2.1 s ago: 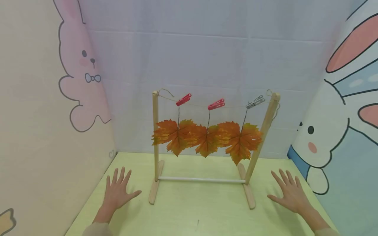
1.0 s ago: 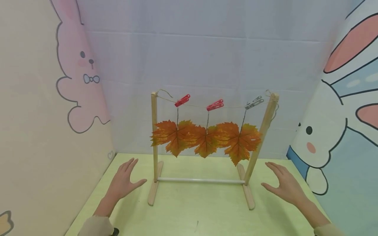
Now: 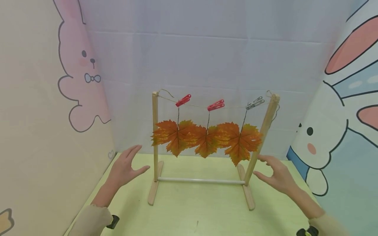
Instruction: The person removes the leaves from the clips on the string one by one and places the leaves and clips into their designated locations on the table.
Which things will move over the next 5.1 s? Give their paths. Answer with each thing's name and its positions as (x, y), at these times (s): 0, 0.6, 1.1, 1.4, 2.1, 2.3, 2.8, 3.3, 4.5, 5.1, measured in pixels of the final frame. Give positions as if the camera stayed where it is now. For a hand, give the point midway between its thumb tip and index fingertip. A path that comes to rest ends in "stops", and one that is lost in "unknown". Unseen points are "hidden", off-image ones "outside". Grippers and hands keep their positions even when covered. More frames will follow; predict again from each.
left hand: (144, 157) (152, 147) (158, 136) (164, 130) (169, 120) (170, 118) (175, 115) (177, 115) stops
right hand: (254, 165) (249, 158) (245, 153) (241, 151) (234, 148) (233, 147) (229, 145) (225, 141) (203, 115) (197, 104)

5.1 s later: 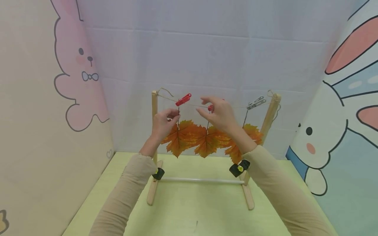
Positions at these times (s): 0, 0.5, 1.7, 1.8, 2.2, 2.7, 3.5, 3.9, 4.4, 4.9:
orange maple leaf: (179, 137) (179, 137) (179, 135) (179, 136) (178, 136) (181, 137) (174, 142) (171, 146) (167, 151) (163, 154)
red clothespin: (184, 100) (184, 100) (183, 101) (182, 101) (183, 100) (189, 97) (191, 98) (193, 105) (203, 113) (213, 123)
left hand: (179, 115) (179, 115) (179, 115) (178, 115) (178, 115) (181, 117) (174, 121) (172, 123) (168, 128) (163, 132)
right hand: (197, 103) (190, 99) (185, 100) (185, 101) (186, 99) (192, 96) (194, 99) (197, 106) (207, 115) (218, 125)

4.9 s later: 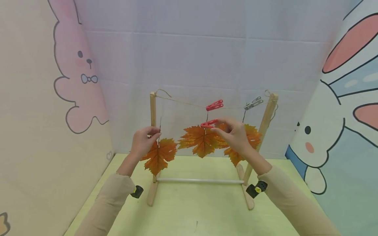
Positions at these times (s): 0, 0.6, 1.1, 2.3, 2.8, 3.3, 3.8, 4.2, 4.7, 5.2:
orange maple leaf: (159, 155) (154, 164) (147, 176) (142, 196) (140, 204) (143, 210) (146, 213) stops
red clothespin: (209, 124) (218, 135) (226, 145) (229, 167) (232, 181) (233, 192) (232, 199) (232, 201) (232, 202) (231, 204)
left hand: (160, 133) (156, 141) (154, 151) (154, 170) (153, 178) (157, 186) (160, 191) (161, 193) (162, 193) (162, 196)
right hand: (212, 126) (221, 137) (228, 147) (231, 169) (232, 182) (234, 193) (233, 199) (233, 201) (234, 203) (234, 207)

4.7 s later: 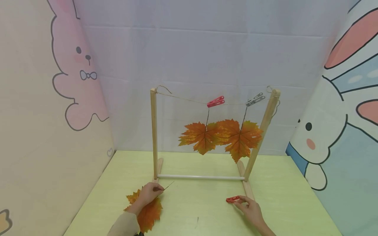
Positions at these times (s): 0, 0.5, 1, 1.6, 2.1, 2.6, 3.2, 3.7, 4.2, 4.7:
left hand: (163, 191) (163, 194) (163, 195) (162, 195) (159, 190) (160, 183) (162, 175) (163, 169) (165, 158) (166, 141)
right hand: (235, 200) (235, 205) (236, 205) (237, 205) (237, 205) (241, 193) (246, 183) (247, 177) (248, 171) (245, 165)

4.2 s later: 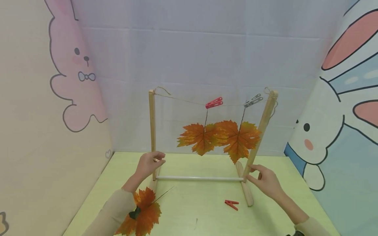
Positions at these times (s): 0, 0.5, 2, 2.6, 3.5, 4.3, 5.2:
left hand: (164, 159) (165, 142) (192, 119) (200, 117) (206, 118) stops
right hand: (246, 172) (243, 166) (235, 131) (231, 122) (231, 113) (225, 104) (219, 101)

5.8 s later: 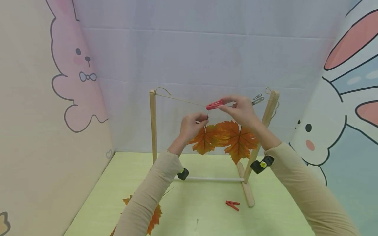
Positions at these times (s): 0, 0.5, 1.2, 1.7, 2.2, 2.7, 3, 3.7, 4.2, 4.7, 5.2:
orange maple leaf: (205, 138) (204, 138) (201, 141) (197, 144) (190, 152) (183, 160) (180, 166) (171, 180) (168, 191) (166, 200) (163, 209)
red clothespin: (215, 105) (215, 106) (217, 101) (218, 101) (220, 107) (224, 118) (226, 123) (230, 141) (232, 153) (233, 164) (232, 175)
left hand: (208, 120) (207, 121) (204, 124) (201, 125) (196, 130) (191, 137) (187, 143) (181, 156) (180, 167) (180, 175) (178, 183)
right hand: (218, 104) (219, 105) (220, 100) (222, 101) (226, 107) (229, 119) (230, 125) (235, 143) (237, 156) (235, 166) (234, 177)

